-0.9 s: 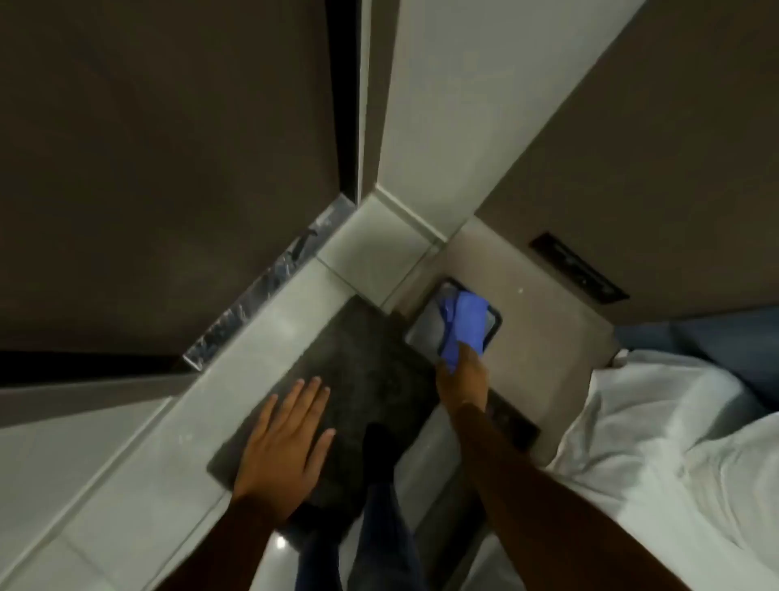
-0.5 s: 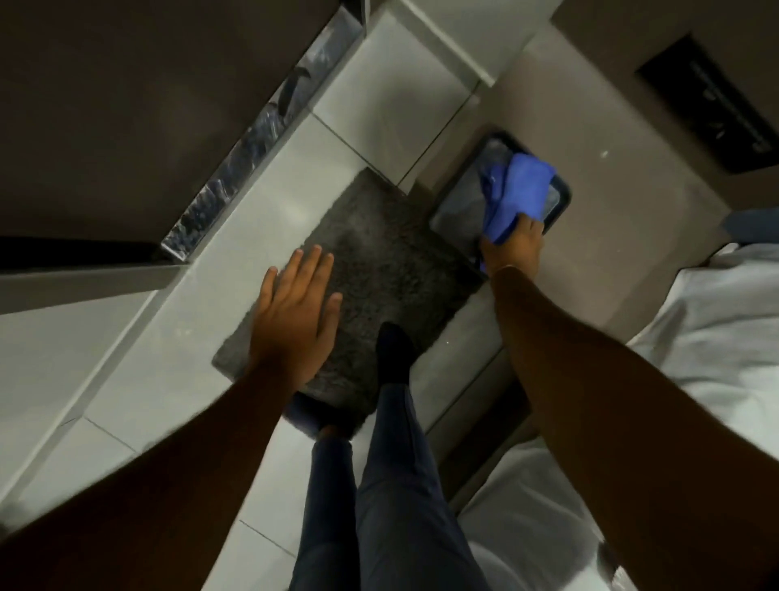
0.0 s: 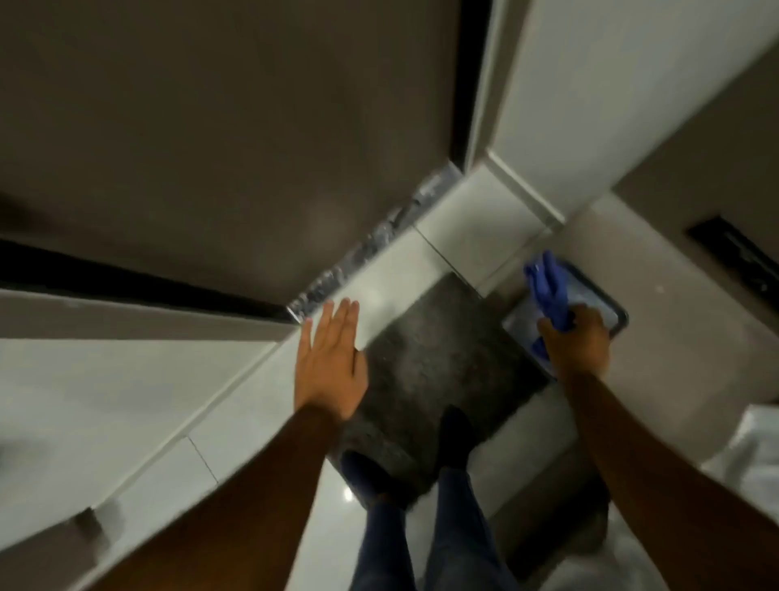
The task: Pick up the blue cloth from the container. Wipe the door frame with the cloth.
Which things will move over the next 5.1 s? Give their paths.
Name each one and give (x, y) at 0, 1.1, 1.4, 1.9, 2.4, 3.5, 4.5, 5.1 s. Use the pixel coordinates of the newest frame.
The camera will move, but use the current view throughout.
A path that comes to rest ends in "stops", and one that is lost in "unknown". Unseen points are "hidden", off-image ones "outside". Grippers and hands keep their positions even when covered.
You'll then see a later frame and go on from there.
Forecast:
blue cloth: (550, 294) hidden hidden hidden hidden hidden hidden (202, 6)

